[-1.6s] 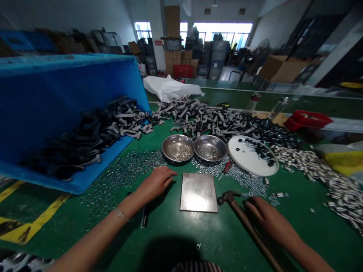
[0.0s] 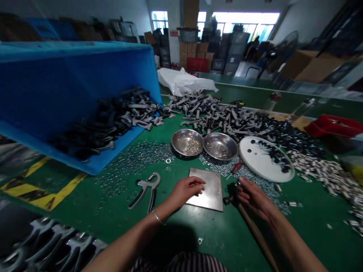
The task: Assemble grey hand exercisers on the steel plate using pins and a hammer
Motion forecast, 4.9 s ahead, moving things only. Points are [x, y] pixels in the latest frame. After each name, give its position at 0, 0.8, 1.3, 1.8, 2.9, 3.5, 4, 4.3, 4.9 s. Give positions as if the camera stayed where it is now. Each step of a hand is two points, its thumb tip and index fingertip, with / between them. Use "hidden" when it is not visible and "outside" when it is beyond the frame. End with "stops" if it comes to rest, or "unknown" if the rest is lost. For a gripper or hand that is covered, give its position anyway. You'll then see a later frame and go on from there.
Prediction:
grey and black straight exerciser handle: hidden hidden hidden hidden [192, 233] [151, 188] [177, 196] [184, 199] [208, 198]
small steel spring: [238, 184] [206, 200] [200, 186] hidden [195, 209] [151, 179] [175, 186] [181, 190] [204, 187]
left hand: [205, 187]/[204, 185] [204, 201]/[203, 198] [168, 164]/[170, 158] [150, 126]/[154, 124] [197, 226]/[203, 215] [158, 177]/[163, 181] [182, 187]/[184, 189] [188, 192]/[191, 192] [212, 188]/[212, 193]
right hand: [239, 179]/[242, 187] [208, 198]/[206, 198] [199, 190]/[197, 187] unknown

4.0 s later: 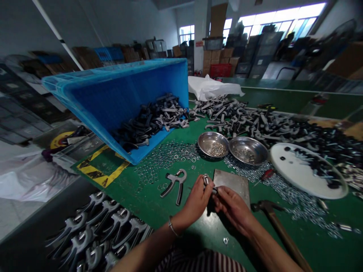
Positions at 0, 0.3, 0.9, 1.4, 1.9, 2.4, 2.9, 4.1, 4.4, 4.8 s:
grey and black straight exerciser handle: [208, 190] [214, 193] [235, 198] [234, 186] [228, 189] [232, 198] [227, 204] [230, 202] [233, 204] [233, 206]
small steel spring: [206, 181] [211, 184] [231, 187] [227, 173] [220, 177] [226, 183] [226, 192] [228, 191] [232, 197] [233, 199]
screw with black knob: hidden hidden hidden [284, 171] [240, 191] [242, 200] [234, 209] [237, 206] [239, 207] [239, 212]
left hand: [212, 182]/[214, 185] [220, 186]/[222, 188] [244, 188]/[242, 194] [243, 174]/[241, 183] [231, 178]/[234, 182] [240, 186]/[238, 187] [235, 200]/[232, 203] [237, 196]/[238, 198] [242, 201]/[242, 202] [242, 201]/[243, 203]
right hand: [219, 189]/[215, 193] [224, 202]/[221, 194] [309, 167]/[312, 165] [290, 168]/[284, 166] [248, 197]/[245, 191] [245, 205]/[243, 201] [241, 205]/[236, 240] [237, 212]/[238, 216] [244, 210]/[240, 218] [248, 209]/[243, 227]

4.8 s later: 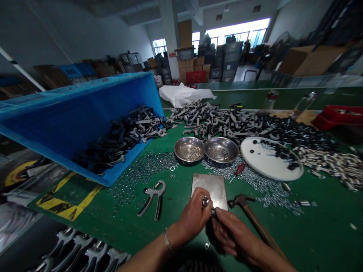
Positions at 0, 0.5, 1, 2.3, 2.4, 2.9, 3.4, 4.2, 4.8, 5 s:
claw hammer with wooden handle: [256, 224] [253, 217] hidden [237, 196] [238, 194] hidden hidden [248, 206] stops
grey and black straight exerciser handle: [206, 209] [202, 185] [201, 182] [201, 184] [201, 184] [198, 185] [215, 177] [212, 226] [216, 231] [219, 232]
grey hooked exerciser handle: hidden hidden hidden hidden hidden hidden hidden [200, 219] [206, 222] [211, 222]
small steel spring: [205, 201] [212, 180] [212, 181] hidden hidden hidden [227, 179] [211, 197] [220, 209] [223, 215]
screw with black knob: [213, 212] [209, 188] [211, 193] stops
left hand: [210, 202]/[211, 203] [218, 171]/[215, 167] [222, 155]/[224, 155] [209, 198]/[205, 169] [209, 200]/[204, 170] [193, 135]/[192, 136] [198, 125]/[197, 125] [199, 197]/[203, 206] [219, 230]/[205, 211] [226, 245]/[207, 211]
right hand: [216, 209]/[214, 229] [246, 216]/[239, 214] unknown

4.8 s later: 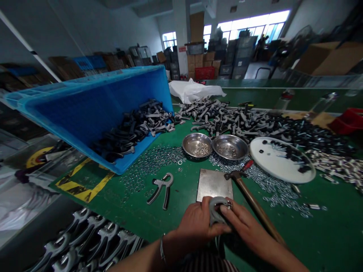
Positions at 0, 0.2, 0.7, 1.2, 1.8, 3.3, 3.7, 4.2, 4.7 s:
claw hammer with wooden handle: [255, 206] [255, 206] [255, 206] [255, 206] [255, 206] [248, 189] [234, 192] [259, 204] [259, 204]
grey and black straight exerciser handle: [223, 224] [226, 226] [211, 195] [211, 195] [211, 195] [216, 191] [213, 192] [210, 192] [209, 192]
grey hooked exerciser handle: [214, 214] [219, 215] [210, 181] [210, 181] [210, 181] [211, 182] [210, 184] [221, 187] [221, 188]
small steel spring: [228, 204] [230, 210] [220, 183] [220, 183] [220, 183] hidden hidden [209, 176] [212, 177]
screw with black knob: [221, 188] [221, 188] [221, 188] [221, 188] [221, 188] [221, 195] hidden hidden hidden
left hand: [227, 223]/[213, 205] [233, 237]/[214, 205] [225, 163]/[220, 162] [232, 150]/[231, 150] [214, 177]/[212, 179] [219, 195]/[216, 185] [215, 193]/[209, 172] [210, 180]/[206, 172] [214, 191]/[211, 179]
right hand: [222, 208]/[218, 211] [223, 214]/[216, 208] [238, 152]/[239, 155] [233, 147]/[234, 147] [235, 173]/[231, 174] [242, 186]/[240, 185] [230, 191]/[230, 195] [248, 165]/[252, 173] [242, 166]/[240, 170]

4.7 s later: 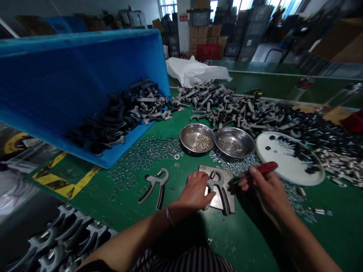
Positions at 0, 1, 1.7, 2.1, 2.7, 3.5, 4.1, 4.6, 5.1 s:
claw hammer with wooden handle: [265, 214] [265, 214] [265, 214] [265, 214] [265, 214] [265, 214] [265, 214] [264, 211] [259, 206]
red-handled screwdriver: [261, 170] [221, 162] [247, 165] [260, 166] stops
left hand: [214, 193]/[212, 179] [216, 193]/[212, 179] [199, 143]/[198, 144] unknown
right hand: [251, 169]/[247, 172] [220, 158]/[218, 169] [223, 152]/[223, 153] [198, 145]/[200, 142] [226, 169]/[226, 172] [217, 184]/[217, 183] [233, 197]/[216, 185] [265, 225]/[265, 212] [264, 227]/[256, 217]

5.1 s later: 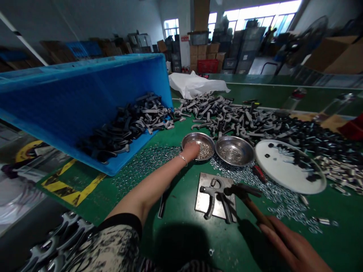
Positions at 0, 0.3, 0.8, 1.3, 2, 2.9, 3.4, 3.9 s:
claw hammer with wooden handle: [258, 213] [241, 205] [252, 216] [250, 217] [250, 217] [241, 180] [248, 199] [255, 219]
grey and black straight exerciser handle: [210, 200] [210, 200] [210, 200] [210, 200] [210, 200] [211, 200] [208, 202] [162, 199]
grey hooked exerciser handle: [224, 200] [224, 200] [224, 200] [224, 200] [224, 200] [224, 199] [221, 204] [169, 197]
left hand: [204, 151]/[201, 147] [198, 149]/[199, 150] [205, 173]/[203, 175] [214, 178]/[214, 177] [217, 177]/[214, 179] [209, 191]/[207, 188] [206, 194]/[203, 190] [168, 177]/[169, 173]
right hand: [264, 235]/[257, 226] [243, 214]/[246, 223] [247, 218]/[244, 222] [243, 216]/[243, 224] [243, 216]/[244, 227] [239, 186]/[241, 193] unknown

